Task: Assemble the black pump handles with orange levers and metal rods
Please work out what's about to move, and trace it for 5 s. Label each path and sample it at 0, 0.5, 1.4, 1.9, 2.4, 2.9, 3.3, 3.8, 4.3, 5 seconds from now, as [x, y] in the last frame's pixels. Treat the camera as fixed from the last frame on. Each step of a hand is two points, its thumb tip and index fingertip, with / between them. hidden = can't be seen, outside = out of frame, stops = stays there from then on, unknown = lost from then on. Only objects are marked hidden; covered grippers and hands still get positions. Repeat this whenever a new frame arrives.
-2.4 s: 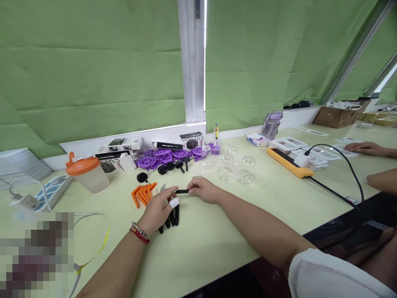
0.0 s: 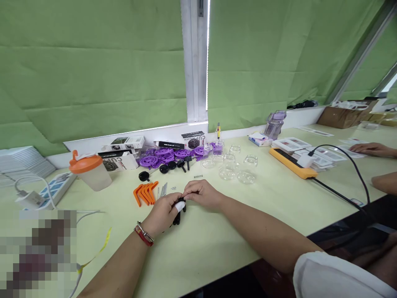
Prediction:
small metal spring: [198, 177] [198, 177] [197, 180] [186, 194] [184, 194] [187, 195] [185, 195] [184, 196] [184, 193] hidden
right hand: [184, 198]/[181, 199] [184, 199]/[181, 200] [202, 181]/[197, 183] [188, 194]/[186, 189] [185, 198]/[181, 194] [186, 186]/[187, 184] [183, 198]/[187, 191] [183, 200]/[185, 191] [185, 197]/[184, 196] [183, 195]/[178, 191]

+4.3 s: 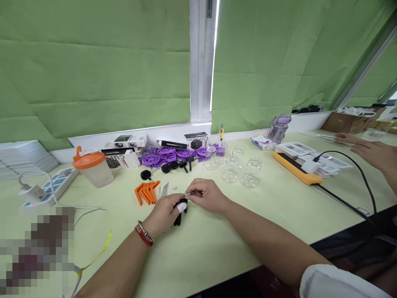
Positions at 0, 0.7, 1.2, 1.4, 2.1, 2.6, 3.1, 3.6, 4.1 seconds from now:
black plastic nozzle tube: [183, 200] [183, 200] [182, 200] [182, 200] [183, 197] [185, 212] [185, 217] [187, 205] hidden
bunch of black nozzle tubes: [178, 220] [178, 220] [178, 220] [178, 220] [178, 220] [178, 220] [178, 224] [180, 224] [164, 223]
left hand: [184, 204]/[186, 207] [184, 204]/[185, 208] [185, 203]/[188, 205] [185, 203]/[185, 208] [179, 203]/[186, 198] [172, 194]/[176, 191] [188, 209]/[192, 200] [188, 213]/[189, 196] [159, 186]/[166, 180]
right hand: [187, 198]/[186, 197] [186, 196]/[180, 191] [184, 202]/[184, 202] [184, 204]/[183, 205] [184, 201]/[185, 198] [184, 203]/[186, 202] [185, 203]/[186, 204] [187, 195]/[188, 199] [164, 232]/[158, 215]

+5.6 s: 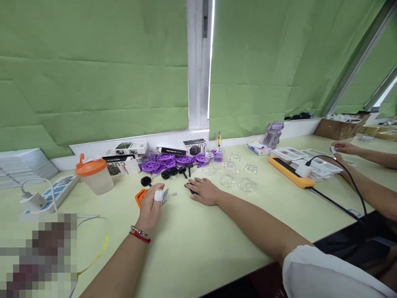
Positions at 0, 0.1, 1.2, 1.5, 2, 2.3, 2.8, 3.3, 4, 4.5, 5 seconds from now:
bunch of black nozzle tubes: [190, 188] [191, 186] [191, 185] [192, 185] [199, 185] stops
left hand: [160, 190]/[165, 186] [161, 190]/[166, 186] [163, 191]/[168, 187] [160, 191]/[163, 185] [153, 196]/[132, 188] [146, 216]/[123, 204] [149, 216]/[130, 204] [150, 215]/[131, 204] [146, 194]/[144, 184] [156, 184]/[151, 174] [155, 184]/[149, 175]
right hand: [191, 196]/[186, 185] [192, 194]/[186, 183] [191, 195]/[187, 183] [192, 194]/[188, 178] [199, 198]/[210, 180] unknown

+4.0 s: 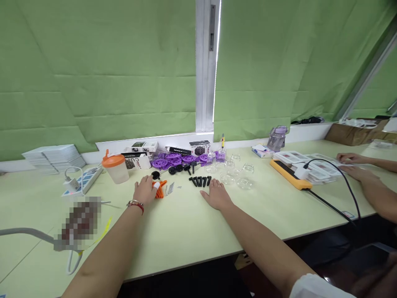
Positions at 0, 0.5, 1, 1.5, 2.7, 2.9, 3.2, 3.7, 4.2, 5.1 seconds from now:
black pump head with rod: [156, 175] [157, 174] [156, 174] hidden [144, 181] [144, 181] [145, 181] [145, 181] [154, 179] [172, 188]
orange lever: hidden hidden hidden hidden hidden hidden hidden hidden [190, 172] [195, 182]
left hand: [155, 184]/[154, 177] [163, 178]/[159, 169] [163, 178]/[158, 170] unknown

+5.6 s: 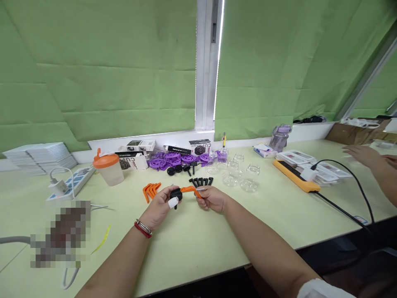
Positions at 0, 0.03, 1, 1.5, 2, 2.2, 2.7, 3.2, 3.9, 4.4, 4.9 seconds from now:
black pump head with rod: [176, 195] [177, 196] [177, 202] [154, 190] [156, 191] [155, 191] [156, 192] [156, 191] [156, 191] [185, 204] [186, 205]
orange lever: [190, 190] [190, 190] [185, 196] [161, 181] [163, 183] [163, 183] [163, 183] [163, 183] [163, 183] [194, 201] [195, 202]
thin metal pin: hidden hidden hidden hidden hidden hidden [172, 190] [172, 191] [176, 187] [186, 187] [185, 190]
left hand: [180, 199]/[179, 188] [181, 200]/[180, 188] [175, 191]/[181, 191] [150, 184]/[154, 181] [152, 183]/[156, 182] [152, 184]/[156, 182] [152, 184]/[157, 182] [152, 184]/[157, 181] [153, 183]/[158, 181] [184, 194]/[188, 193] [186, 196]/[190, 195]
right hand: [195, 194]/[198, 196] [195, 194]/[198, 196] [188, 196]/[190, 198] [182, 200]/[179, 198] [174, 198]/[174, 201] [174, 199]/[174, 202] [172, 201]/[172, 201] [173, 200]/[174, 201] [180, 197]/[177, 198] [189, 177]/[188, 175] [184, 183]/[184, 182]

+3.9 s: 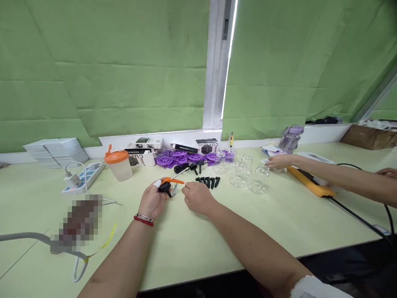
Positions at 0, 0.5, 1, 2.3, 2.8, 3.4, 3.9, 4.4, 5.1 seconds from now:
black pump head with rod: [164, 188] [193, 202] [195, 204] [186, 196] [180, 193] [180, 190] [178, 195] [180, 199] [176, 198]
orange lever: [172, 180] [202, 199] [203, 201] [182, 192] [181, 185] [184, 181] [183, 184] [181, 186] [176, 185]
thin metal pin: [184, 185] [194, 185] [194, 189] hidden hidden hidden hidden hidden hidden
left hand: [162, 180]/[166, 179] [192, 192]/[196, 191] [194, 195]/[198, 194] [182, 185]/[185, 187] [176, 188]/[179, 184] [178, 188]/[179, 183] [176, 184]/[180, 187] [185, 191]/[184, 193] [180, 189]/[179, 189]
right hand: [188, 195]/[185, 196] [198, 176]/[197, 174] [193, 181]/[193, 180] [190, 199]/[180, 191] [187, 194]/[187, 188] [185, 197]/[185, 200] [186, 200]/[184, 204] [186, 203]/[184, 209] [200, 184]/[202, 185]

